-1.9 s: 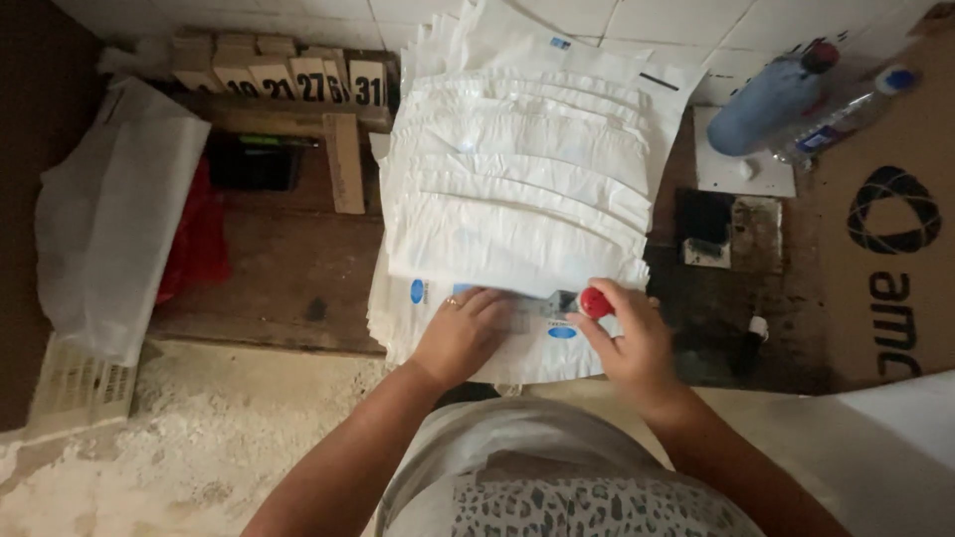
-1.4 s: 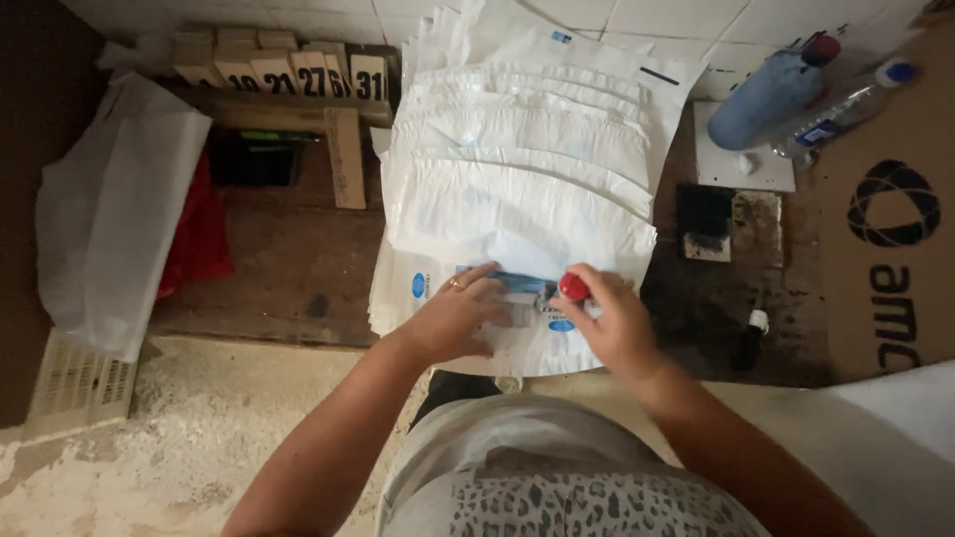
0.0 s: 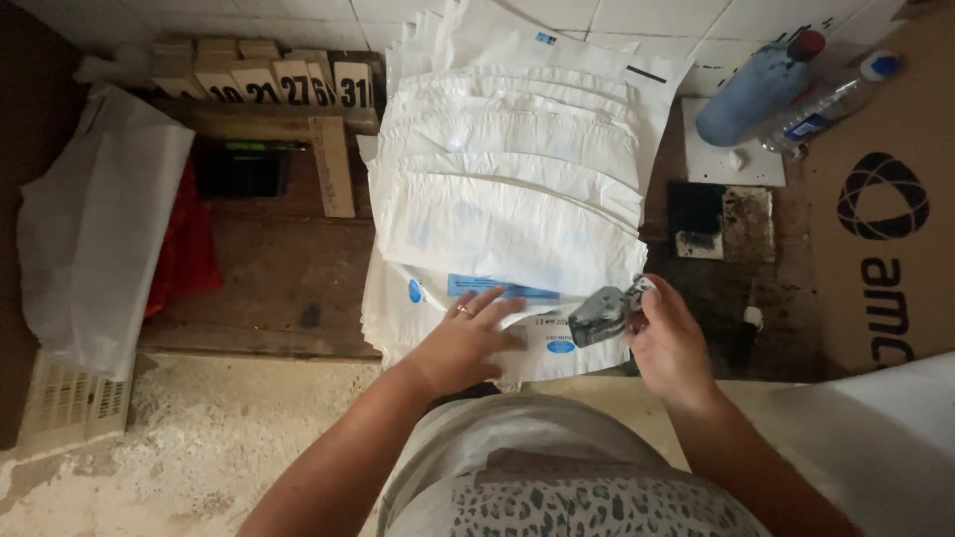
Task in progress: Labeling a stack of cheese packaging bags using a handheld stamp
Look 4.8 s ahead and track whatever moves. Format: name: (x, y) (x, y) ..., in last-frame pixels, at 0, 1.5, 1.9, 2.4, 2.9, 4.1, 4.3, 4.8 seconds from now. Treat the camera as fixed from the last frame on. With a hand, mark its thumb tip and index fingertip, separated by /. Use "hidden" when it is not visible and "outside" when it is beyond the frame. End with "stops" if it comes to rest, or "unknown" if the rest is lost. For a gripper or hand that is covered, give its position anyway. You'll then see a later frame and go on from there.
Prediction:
red-knobbed metal date stamp: (609, 310) (581, 277) (566, 298) (585, 264) (624, 315) (569, 260) (549, 232) (554, 222)
stack of white plastic cheese bags: (507, 251) (505, 242) (504, 240) (507, 235) (506, 235) (507, 225) (507, 227) (508, 214)
left hand: (495, 373)/(526, 346) (518, 260)/(514, 252) (522, 247)/(513, 243) (493, 341)/(504, 305) (502, 311)/(501, 303) (488, 204)/(478, 193) (490, 184)/(477, 170) (496, 284)/(499, 258)
right hand: (650, 293)/(643, 279) (593, 284)/(613, 254) (587, 262)/(567, 248) (614, 231)/(597, 213) (655, 307)/(661, 272) (566, 270)/(583, 239) (537, 245)/(557, 213) (549, 227)/(564, 195)

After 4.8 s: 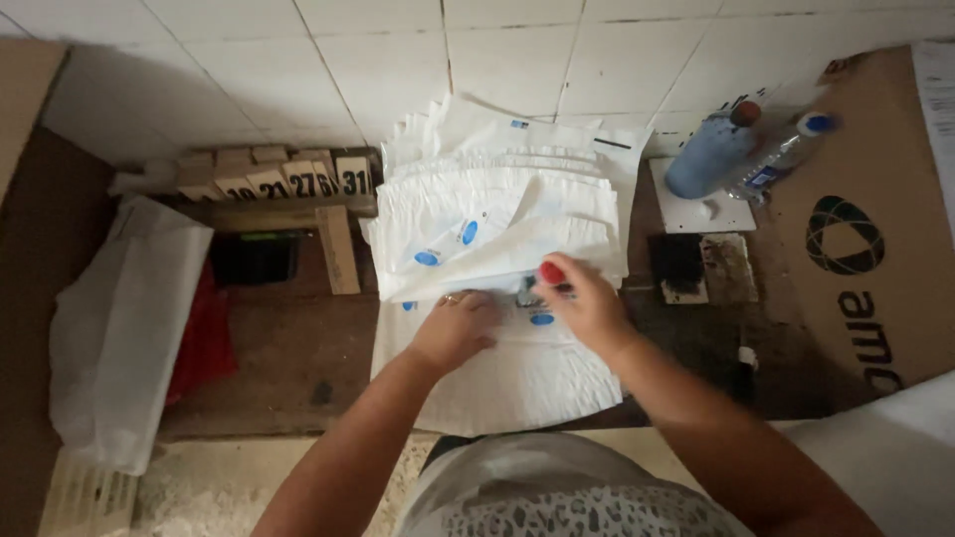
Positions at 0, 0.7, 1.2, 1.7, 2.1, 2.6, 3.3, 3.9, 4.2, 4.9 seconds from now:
red-knobbed metal date stamp: (540, 282) (708, 248) (681, 255) (537, 295) (589, 273) (580, 337) (600, 288) (542, 304) (603, 297) (568, 292)
left hand: (494, 343)/(494, 318) (492, 297)/(488, 295) (487, 296)/(486, 278) (500, 356)/(510, 306) (493, 341)/(495, 325) (490, 308)/(495, 302) (494, 341)/(499, 330) (482, 365)/(506, 342) (494, 347)/(496, 335) (489, 392)/(493, 347)
right hand: (536, 287)/(546, 257) (706, 248)/(731, 223) (690, 257)/(717, 232) (532, 308)/(540, 275) (593, 276)/(618, 244) (588, 350)/(612, 314) (618, 288)/(639, 256) (540, 305)/(552, 272) (617, 293)/(634, 263) (576, 292)/(591, 257)

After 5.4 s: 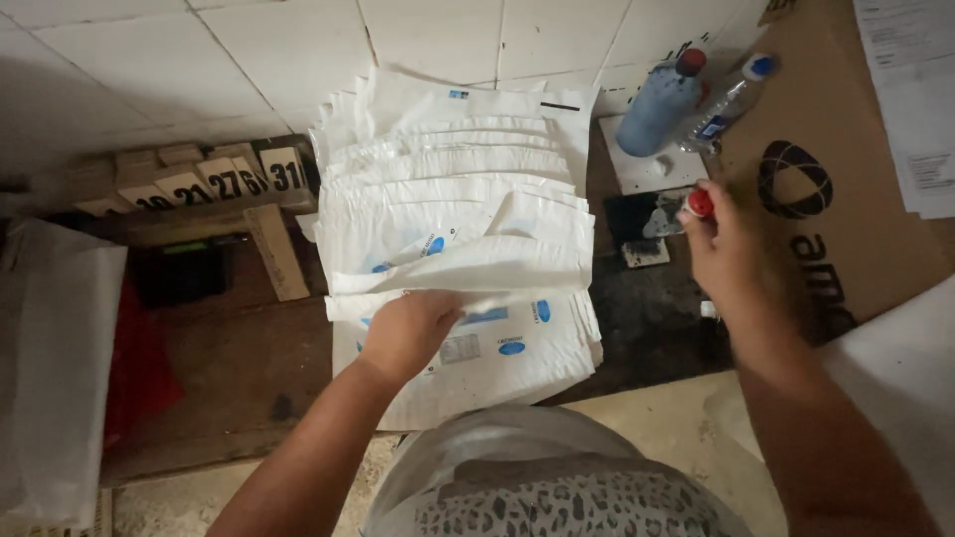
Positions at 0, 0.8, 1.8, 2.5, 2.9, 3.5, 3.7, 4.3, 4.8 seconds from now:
red-knobbed metal date stamp: (677, 213) (607, 251) (509, 332) (565, 314) (514, 328) (578, 304) (521, 344) (611, 240) (656, 219)
left hand: (455, 314)/(450, 316) (454, 348)/(465, 306) (438, 317)/(437, 310) (459, 336)/(456, 336) (496, 391)/(504, 373) (449, 352)/(452, 344) (447, 306)/(443, 297) (455, 391)/(463, 376) (441, 345)/(440, 337)
right hand: (677, 217)/(699, 185) (632, 243)/(640, 220) (506, 348)/(510, 314) (576, 312)/(589, 274) (511, 336)/(514, 302) (604, 290)/(606, 260) (517, 363)/(524, 323) (634, 230)/(649, 207) (656, 222)/(675, 194)

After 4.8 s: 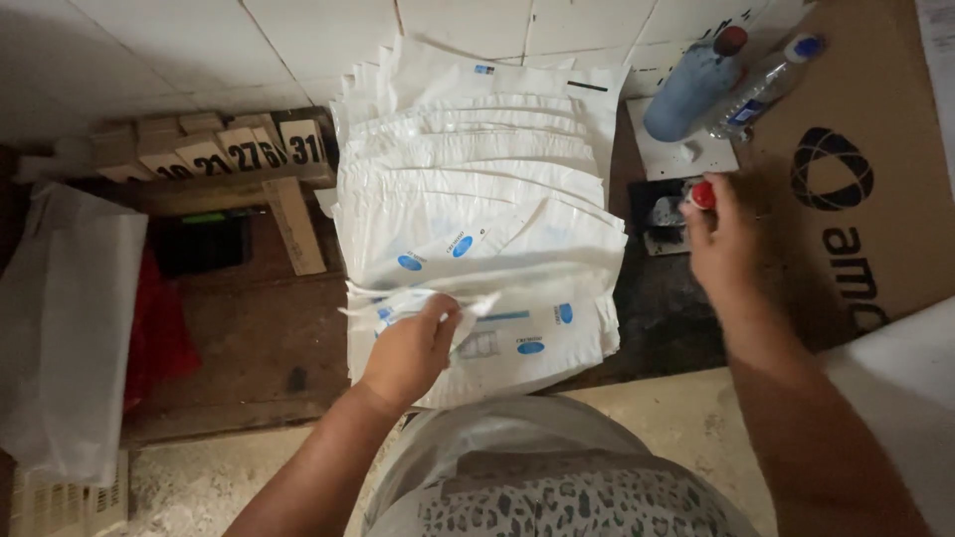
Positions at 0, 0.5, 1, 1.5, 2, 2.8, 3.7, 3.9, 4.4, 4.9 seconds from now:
red-knobbed metal date stamp: (682, 206) (693, 195) (528, 315) (560, 265) (594, 269) (524, 329) (526, 335) (523, 331) (570, 281) (724, 206)
left hand: (457, 325)/(455, 318) (479, 346)/(484, 275) (457, 272)/(468, 235) (473, 386)/(492, 337) (464, 342)/(467, 339) (454, 320)/(458, 309) (443, 278)/(436, 276) (501, 381)/(500, 362) (477, 402)/(469, 366) (471, 385)/(434, 380)
right hand: (682, 208)/(704, 180) (722, 190)/(746, 166) (525, 332)/(531, 295) (590, 238)/(588, 229) (638, 243)/(635, 226) (521, 344)/(527, 310) (522, 354)/(530, 319) (516, 350)/(523, 310) (601, 256)/(604, 242) (745, 207)/(771, 177)

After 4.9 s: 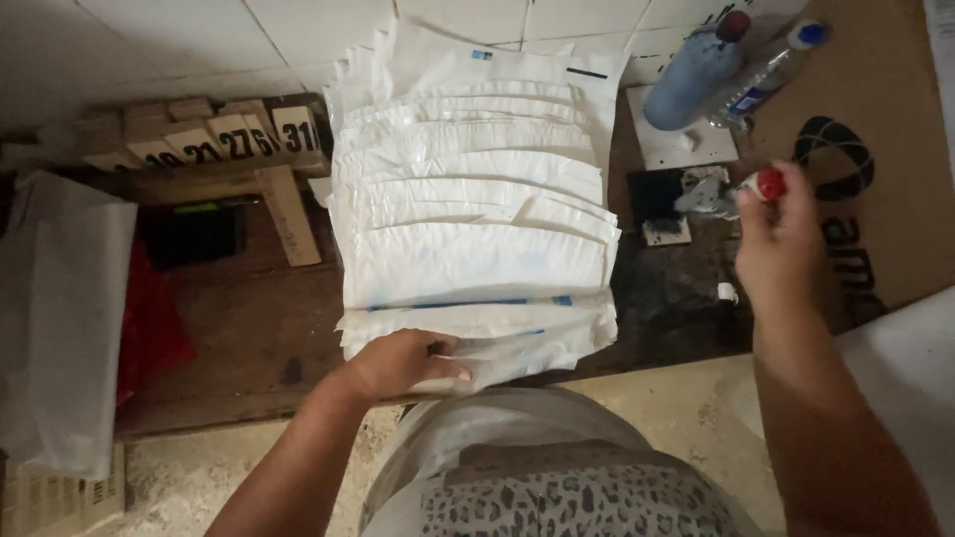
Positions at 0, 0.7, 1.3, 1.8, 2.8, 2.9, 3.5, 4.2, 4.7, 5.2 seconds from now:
red-knobbed metal date stamp: (727, 195) (679, 190) (516, 327) (558, 267) (530, 309) (542, 297) (558, 316) (543, 243) (703, 182) (682, 189)
left hand: (471, 377)/(435, 372) (443, 276)/(436, 275) (439, 260)/(429, 248) (484, 370)/(485, 361) (484, 403)/(495, 381) (465, 394)/(486, 373) (454, 260)/(452, 259) (490, 346)/(505, 309) (486, 319)/(482, 314) (470, 262)/(464, 263)
right hand: (748, 196)/(774, 166) (675, 189)/(699, 161) (512, 343)/(517, 305) (585, 246)/(589, 227) (521, 324)/(533, 281) (545, 291)/(556, 257) (572, 314)/(581, 266) (545, 234)/(558, 207) (703, 182)/(728, 150) (678, 189)/(704, 161)

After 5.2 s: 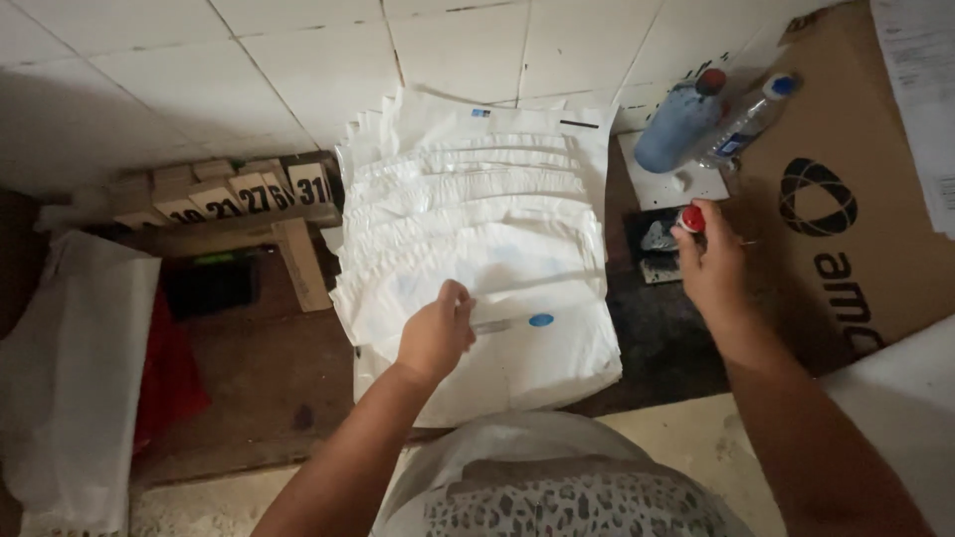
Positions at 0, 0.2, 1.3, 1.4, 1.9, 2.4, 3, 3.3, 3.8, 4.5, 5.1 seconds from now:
red-knobbed metal date stamp: (673, 230) (678, 222) (562, 264) (581, 267) (541, 303) (525, 280) (578, 252) (529, 283) (556, 234) (680, 218) (664, 225)
left hand: (473, 305)/(467, 305) (463, 299)/(461, 293) (475, 357)/(482, 330) (482, 341)/(483, 328) (476, 293)/(468, 290) (467, 249)/(458, 249) (484, 306)/(481, 298) (476, 272)/(471, 270) (481, 334)/(481, 298) (477, 304)/(474, 303) (476, 262)/(467, 263)
right hand: (669, 229)/(692, 203) (700, 219)/(724, 194) (576, 264)/(593, 232) (602, 264)/(616, 231) (537, 317)/(546, 283) (517, 291)/(530, 256) (588, 250)/(606, 216) (522, 297)/(529, 264) (561, 232)/(577, 201) (681, 222)/(701, 193) (662, 229)/(685, 200)

